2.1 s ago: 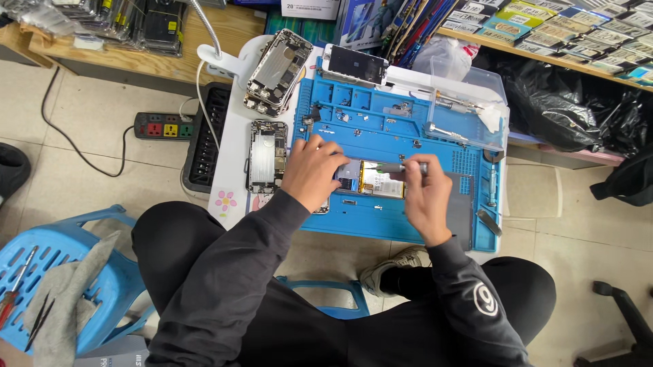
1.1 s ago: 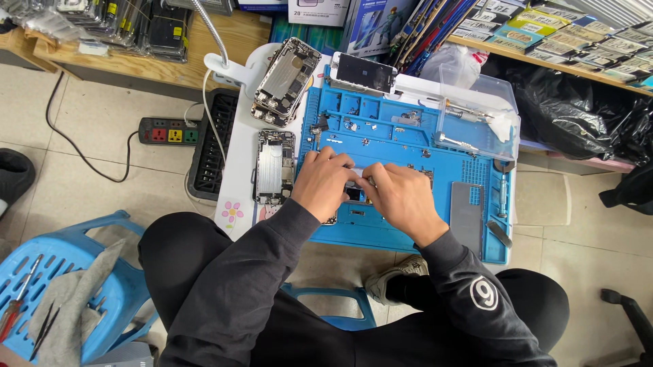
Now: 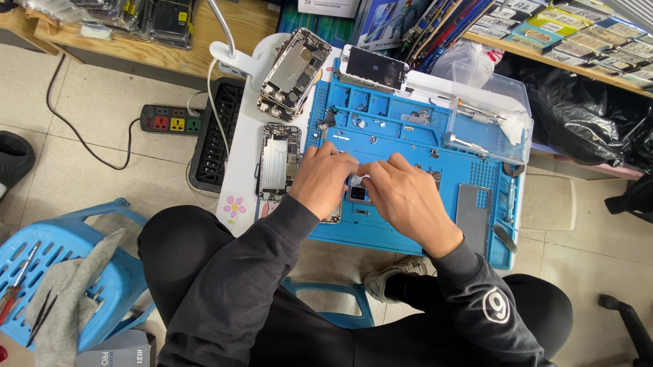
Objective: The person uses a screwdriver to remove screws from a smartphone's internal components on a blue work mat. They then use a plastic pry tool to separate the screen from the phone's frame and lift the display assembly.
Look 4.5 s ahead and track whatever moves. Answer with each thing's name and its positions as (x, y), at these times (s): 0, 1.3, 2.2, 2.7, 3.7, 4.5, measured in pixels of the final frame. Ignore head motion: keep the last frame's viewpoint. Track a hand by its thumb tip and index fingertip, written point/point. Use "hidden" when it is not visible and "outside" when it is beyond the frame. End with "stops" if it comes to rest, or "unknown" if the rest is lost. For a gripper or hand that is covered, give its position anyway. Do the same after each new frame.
silver precision screwdriver: (362, 179) (366, 180) (364, 179) (367, 182) (382, 182) (482, 192)
left hand: (358, 183)/(350, 173) (356, 180)/(350, 173) (350, 179)/(356, 170) (352, 180)/(356, 169) (356, 187)/(355, 174) (384, 172)/(384, 175)
right hand: (367, 177)/(365, 176) (366, 185)/(370, 177) (376, 191)/(372, 181) (378, 188)/(374, 181) (387, 188)/(387, 185) (482, 188)/(490, 188)

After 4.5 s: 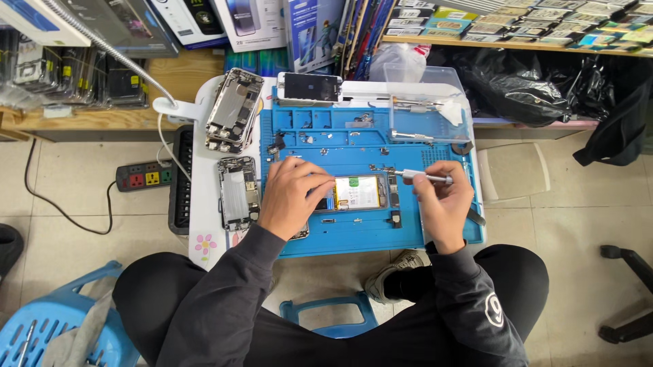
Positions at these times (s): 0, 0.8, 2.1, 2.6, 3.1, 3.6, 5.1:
silver precision screwdriver: (420, 177) (483, 156) (465, 159) (450, 160) (401, 174) (344, 199) (319, 204)
left hand: (329, 181)/(332, 183) (376, 101)/(365, 114) (353, 144)/(354, 141) (353, 144)/(353, 144) (316, 202)/(310, 190) (311, 210)/(311, 189) (311, 195)/(315, 181)
right hand: (418, 174)/(427, 172) (485, 151)/(490, 154) (466, 153)/(473, 154) (449, 157)/(457, 155) (402, 171)/(403, 168) (333, 203)/(341, 196) (308, 207)/(315, 203)

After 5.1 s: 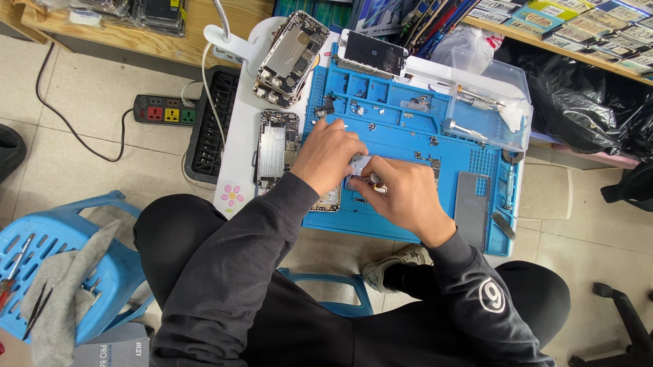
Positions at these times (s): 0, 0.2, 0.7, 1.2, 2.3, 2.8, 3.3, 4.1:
right hand: (357, 181)/(368, 179) (356, 181)/(360, 181) (360, 175)/(364, 176) (357, 181)/(360, 177) (361, 178)/(359, 174) (366, 179)/(358, 169) (360, 176)/(357, 169) (363, 183)/(362, 171)

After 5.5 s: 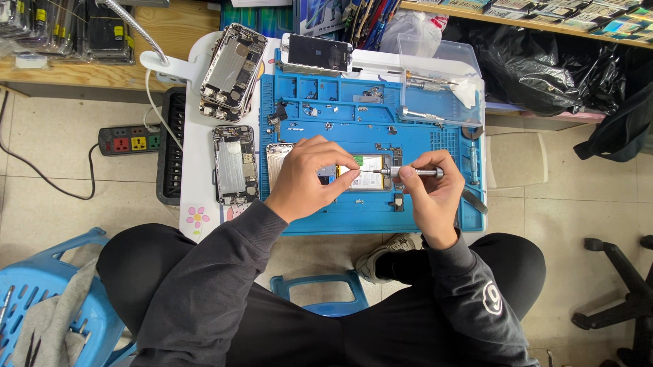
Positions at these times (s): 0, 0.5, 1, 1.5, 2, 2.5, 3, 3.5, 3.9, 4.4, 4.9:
silver precision screwdriver: (406, 172) (404, 173) (462, 149) (473, 142) (472, 143) (470, 142) (468, 142) (467, 142) (463, 142) (399, 157) (368, 169)
left hand: (356, 171)/(359, 172) (355, 173)/(358, 174) (341, 151)/(337, 156) (359, 109)/(356, 110) (359, 99)/(352, 112) (358, 106)/(352, 119) (360, 113)/(359, 121) (359, 110)/(353, 122) (360, 107)/(356, 114) (314, 191)/(316, 175) (321, 190)/(325, 161)
right hand: (403, 167)/(414, 167) (401, 168)/(412, 168) (461, 141)/(468, 146) (474, 133)/(482, 139) (473, 133)/(479, 140) (471, 135)/(478, 140) (469, 134)/(475, 141) (467, 134)/(474, 142) (464, 134)/(474, 137) (395, 155)/(398, 152) (359, 164)/(362, 165)

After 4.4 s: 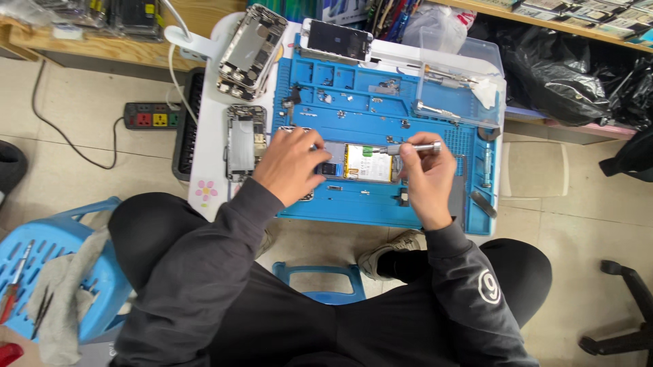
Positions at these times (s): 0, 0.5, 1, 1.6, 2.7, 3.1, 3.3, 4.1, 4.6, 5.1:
silver precision screwdriver: (407, 149) (375, 158) (352, 165) (342, 173) (319, 166) stops
left hand: (321, 177)/(324, 161) (327, 177)/(334, 149) (321, 175)/(329, 153) stops
right hand: (403, 146)/(407, 144) (366, 152)/(369, 154) (338, 168)/(347, 163) (326, 176)/(337, 172) (321, 169)/(325, 165) (323, 167)/(327, 167) (325, 169)/(324, 163) (332, 171)/(330, 170) (332, 174)/(333, 170) (335, 177)/(334, 170)

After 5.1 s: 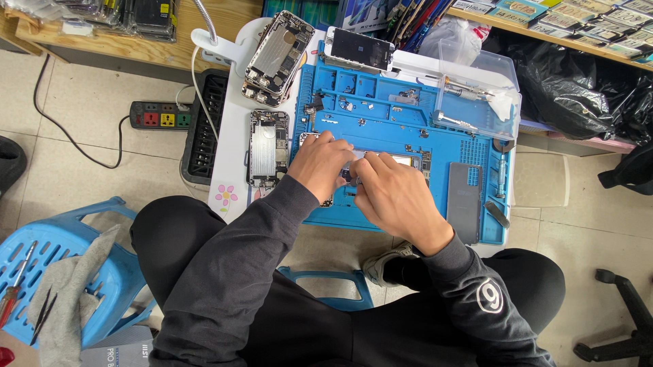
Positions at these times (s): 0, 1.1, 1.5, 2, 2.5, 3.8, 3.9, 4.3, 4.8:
silver precision screwdriver: (353, 175) (354, 177) (359, 182) (378, 176) (394, 169) (479, 157) stops
left hand: (349, 188)/(348, 161) (346, 183)/(349, 161) (347, 183)/(350, 162) (354, 182)/(358, 167) (367, 168)/(361, 170) (398, 113)/(409, 111) (397, 112)/(409, 109) (394, 113)/(404, 113) (393, 116)/(403, 118)
right hand: (364, 185)/(363, 179) (359, 182)/(363, 183) (362, 188)/(361, 181) (374, 182)/(373, 169) (383, 176)/(389, 166) (466, 157)/(482, 151) (469, 157)/(485, 151) (478, 156)/(496, 153) (475, 157)/(494, 154)

